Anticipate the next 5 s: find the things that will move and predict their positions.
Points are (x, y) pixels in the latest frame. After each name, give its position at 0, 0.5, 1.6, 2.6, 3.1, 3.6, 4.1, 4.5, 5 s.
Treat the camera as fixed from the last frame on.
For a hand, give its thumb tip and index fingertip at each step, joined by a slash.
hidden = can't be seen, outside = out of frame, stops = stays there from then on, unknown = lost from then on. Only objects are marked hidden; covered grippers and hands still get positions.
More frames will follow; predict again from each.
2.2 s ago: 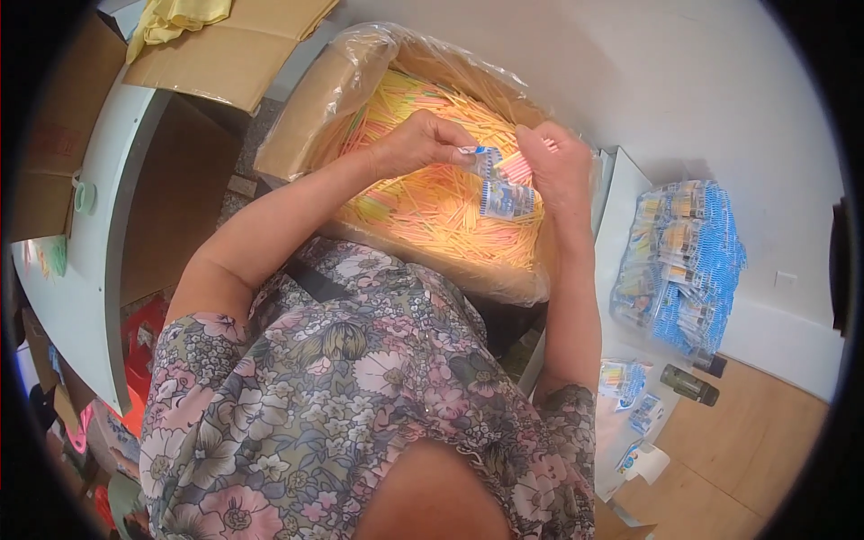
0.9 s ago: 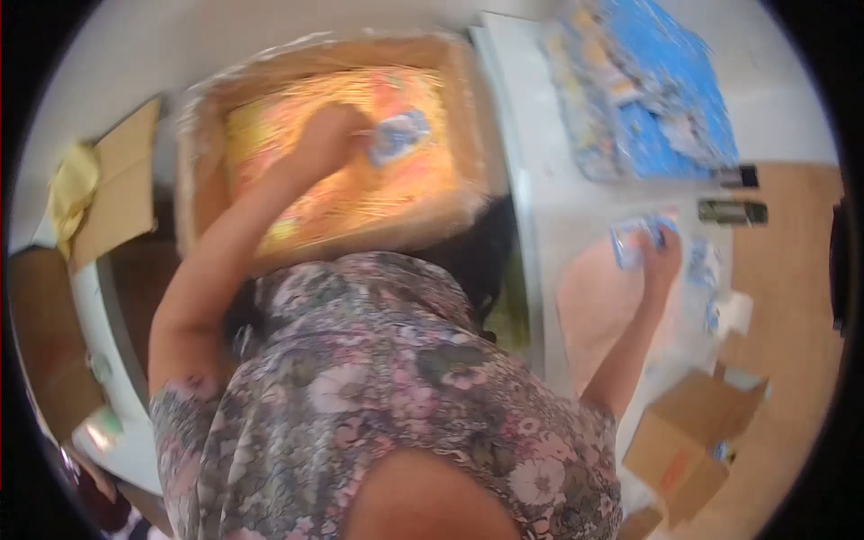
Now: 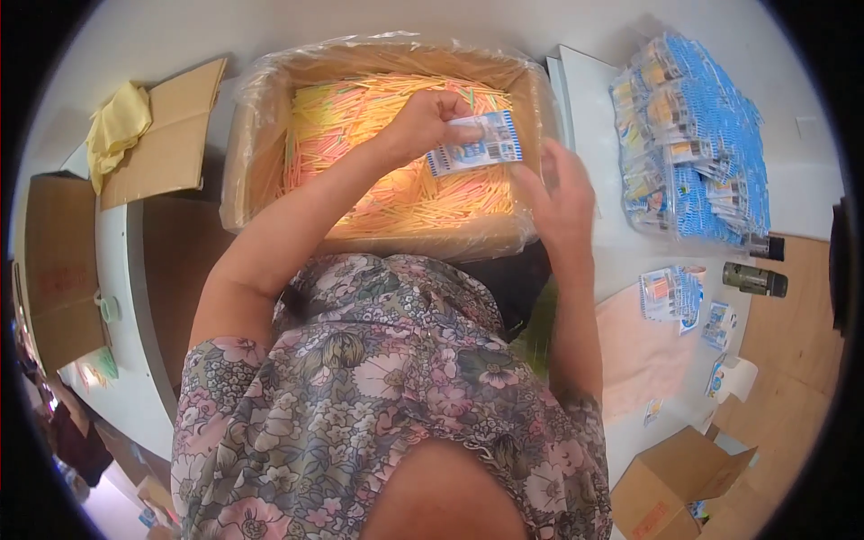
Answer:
blue and clear plastic packet: (475, 142) (336, 79) (279, 77) (410, 166) (403, 196) (393, 213) (389, 162) (374, 109) (392, 127)
bundle of yellow sticks: hidden hidden (350, 82) (401, 114) (425, 108) (441, 97) hidden hidden hidden
left hand: (476, 134)/(473, 129) (319, 90)/(323, 84) (271, 93)/(278, 89) (403, 158)/(401, 148) (395, 190)/(399, 190) (385, 202)/(391, 200) (378, 160)/(393, 160) (364, 114)/(387, 112) (380, 129)/(394, 133)
right hand: (532, 165)/(543, 148) (377, 110)/(382, 102) (350, 90)/(354, 86) (368, 114)/(390, 117) (394, 106)/(408, 114) (413, 94)/(424, 105) (362, 132)/(385, 137) (372, 164)/(379, 96) (386, 140)/(380, 97)

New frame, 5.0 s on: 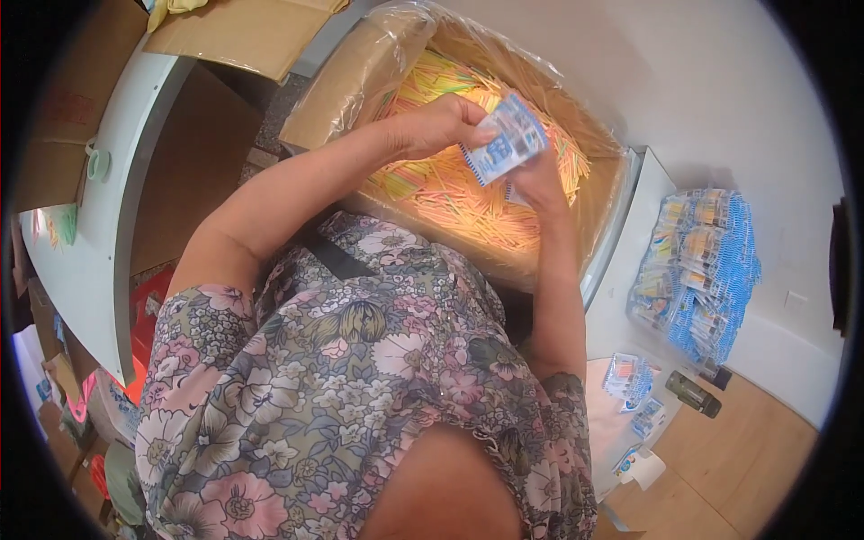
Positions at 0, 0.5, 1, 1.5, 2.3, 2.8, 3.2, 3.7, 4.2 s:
blue and clear plastic packet: (505, 140) (499, 188) (495, 174) (500, 164) (505, 161) (501, 164) (507, 161) (631, 352) (626, 366)
bundle of yellow sticks: hidden (517, 137) (568, 160) (561, 167) (548, 181) (534, 167) (499, 164) (620, 349) (619, 361)
left hand: (496, 137)/(501, 145) (490, 176)/(488, 175) (495, 166)/(496, 166) (494, 159)/(496, 166) (493, 161)/(497, 159) (492, 166)/(495, 164) (494, 160)/(494, 165) (471, 164)/(469, 157) (527, 180)/(531, 162)
right hand: (488, 146)/(504, 106) (490, 121)/(506, 130) (551, 143)/(553, 153) (516, 183)/(518, 179) (559, 143)/(556, 167) (545, 134)/(548, 154) (547, 139)/(552, 142) (640, 361)/(651, 348) (639, 381)/(652, 386)

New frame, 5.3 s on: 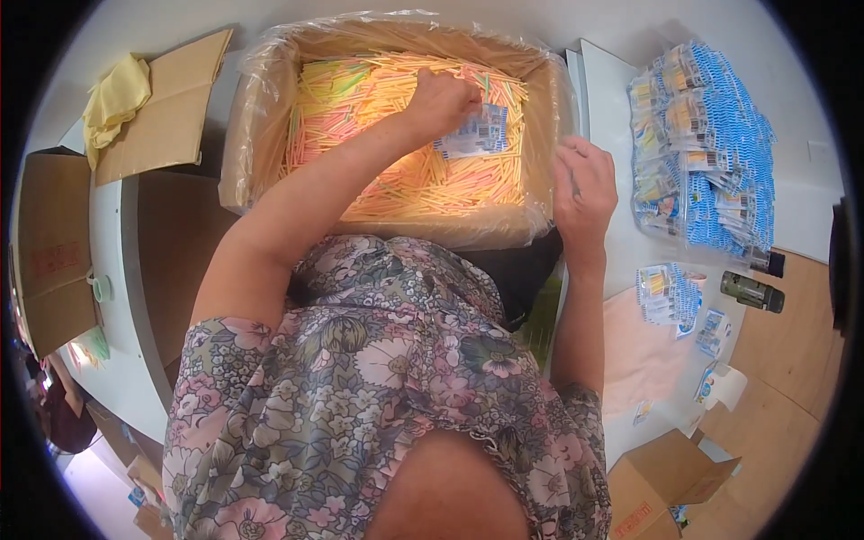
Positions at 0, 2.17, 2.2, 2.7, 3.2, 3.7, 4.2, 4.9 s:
blue and clear plastic packet: (473, 130) (378, 188) (386, 188) (400, 174) (401, 168) (388, 146) (392, 125) (386, 119)
bundle of green and yellow sticks: hidden (390, 151) (390, 151) (387, 125) (389, 119) (438, 114) (443, 147) (390, 110)
left hand: (471, 110)/(470, 108) (385, 181)/(383, 174) (387, 185)/(384, 178) (404, 160)/(403, 156) (402, 159)/(402, 154) (401, 140)/(405, 137) (393, 126)/(400, 125) (395, 124)/(401, 121)
right hand: (561, 163)/(564, 148) (403, 162)/(409, 147) (406, 162)/(411, 146) (402, 112)/(397, 98) (415, 90)/(402, 110) (454, 94)/(461, 106) (456, 113)/(464, 127) (407, 82)/(421, 93)

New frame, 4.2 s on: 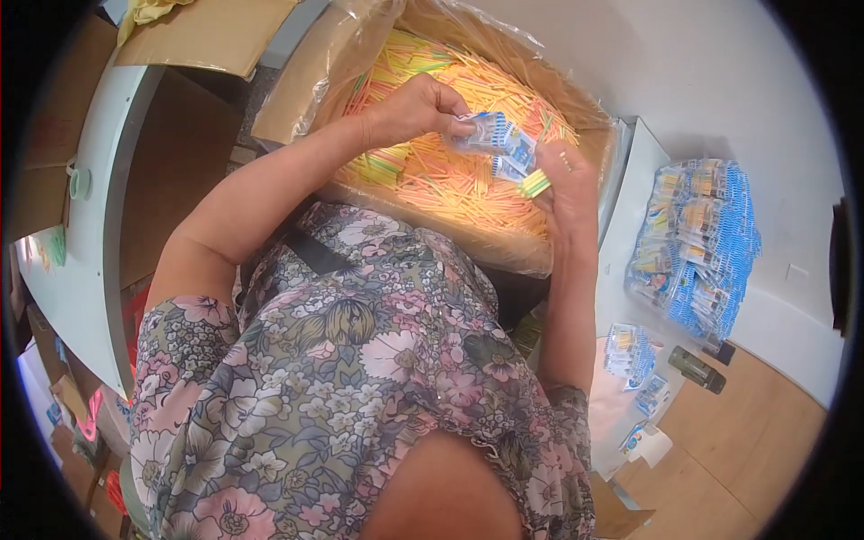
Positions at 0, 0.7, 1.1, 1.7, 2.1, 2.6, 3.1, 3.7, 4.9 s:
blue and clear plastic packet: (481, 132) (490, 128) (525, 165) (634, 356) (633, 350) (625, 346) (626, 358) hidden hidden
bundle of green and yellow sticks: (539, 181) (505, 125) (507, 163) (629, 355) (627, 349) (617, 343) (618, 360) hidden hidden
stack of filled blue packets: (630, 355) (630, 355) (630, 355) (630, 355) (638, 360) (646, 366) (647, 375) (634, 375) (729, 310)
left hand: (468, 129)/(472, 130) (472, 129)/(475, 128) (477, 154)/(482, 147) (504, 162)/(504, 155) (578, 315)/(594, 318) (606, 334)/(640, 326) (598, 345)/(627, 343) (595, 348)/(626, 345) (700, 273)/(701, 278)
right hand: (536, 147)/(536, 162) (518, 104)/(517, 116) (525, 172)/(537, 159) (629, 352)/(642, 350) (645, 368)/(653, 368) (645, 364)/(642, 366) (641, 365)/(643, 361) (595, 353)/(619, 353) (695, 269)/(702, 282)

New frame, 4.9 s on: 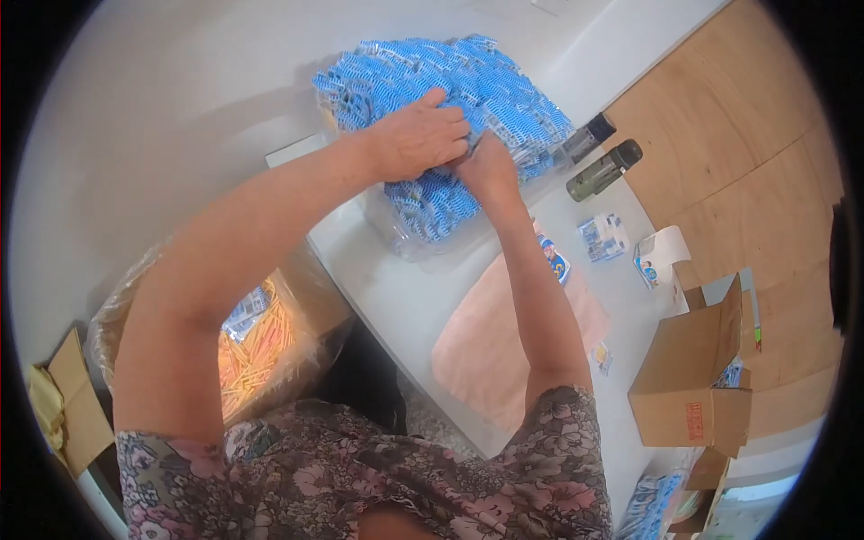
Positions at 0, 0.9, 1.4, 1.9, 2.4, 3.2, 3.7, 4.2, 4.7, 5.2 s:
blue and clear plastic packet: (246, 310) (246, 310) (246, 310) (244, 301) (159, 328) (109, 348) (118, 396) (188, 421) (196, 379) (181, 343)
bundle of multicolored sticks: hidden hidden hidden hidden hidden hidden hidden hidden (167, 339) (206, 343)
left hand: (436, 154)/(444, 154) (402, 190)/(417, 186) (230, 306)/(226, 299) (248, 286)/(242, 281) (168, 309)/(175, 303) (125, 329)/(130, 321) (129, 364)/(137, 360) (195, 404)/(197, 398) (213, 357)/(219, 354) (204, 338)/(207, 332)
right hand: (443, 152)/(473, 142) (458, 137)/(482, 117) (380, 255)/(376, 250) (301, 286)/(300, 278) (213, 312)/(218, 312) (209, 398)/(213, 396) (208, 378)/(207, 372) (200, 373)/(194, 363) (185, 314)/(197, 309) (215, 293)/(227, 299)

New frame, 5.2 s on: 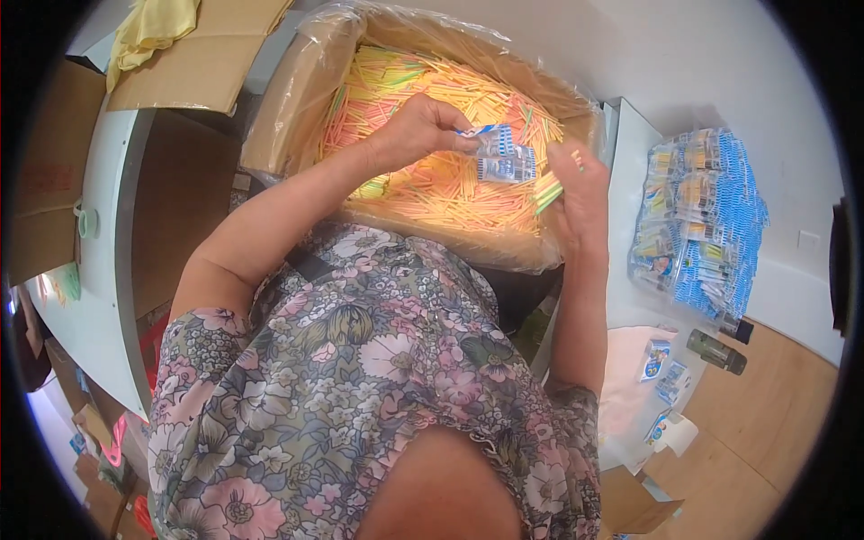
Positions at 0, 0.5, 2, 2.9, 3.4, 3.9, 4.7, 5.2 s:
blue and clear plastic packet: (489, 139) (493, 148) (493, 152) (648, 362) (658, 355) (649, 362) stops
blue and clear plastic packet: (508, 165) (508, 165) (508, 165) (508, 165) (505, 159) (507, 157) (349, 25) (332, 27)
bundle of multicolored sticks: (551, 188) (534, 147) (509, 144) hidden hidden (647, 363) (647, 363) hidden
left hand: (471, 145)/(474, 144) (476, 157)/(483, 152) (479, 151)/(480, 154) (503, 164)/(499, 157) (504, 156)/(504, 138) (514, 150)/(509, 134) (343, 36)/(360, 34) (321, 37)/(338, 32)
right hand: (550, 146)/(549, 160) (529, 106)/(528, 127) (517, 118)/(510, 123) (649, 365)/(659, 361) (666, 347)/(678, 345) (610, 262)/(618, 253) (414, 86)/(421, 85) (368, 75)/(372, 68)

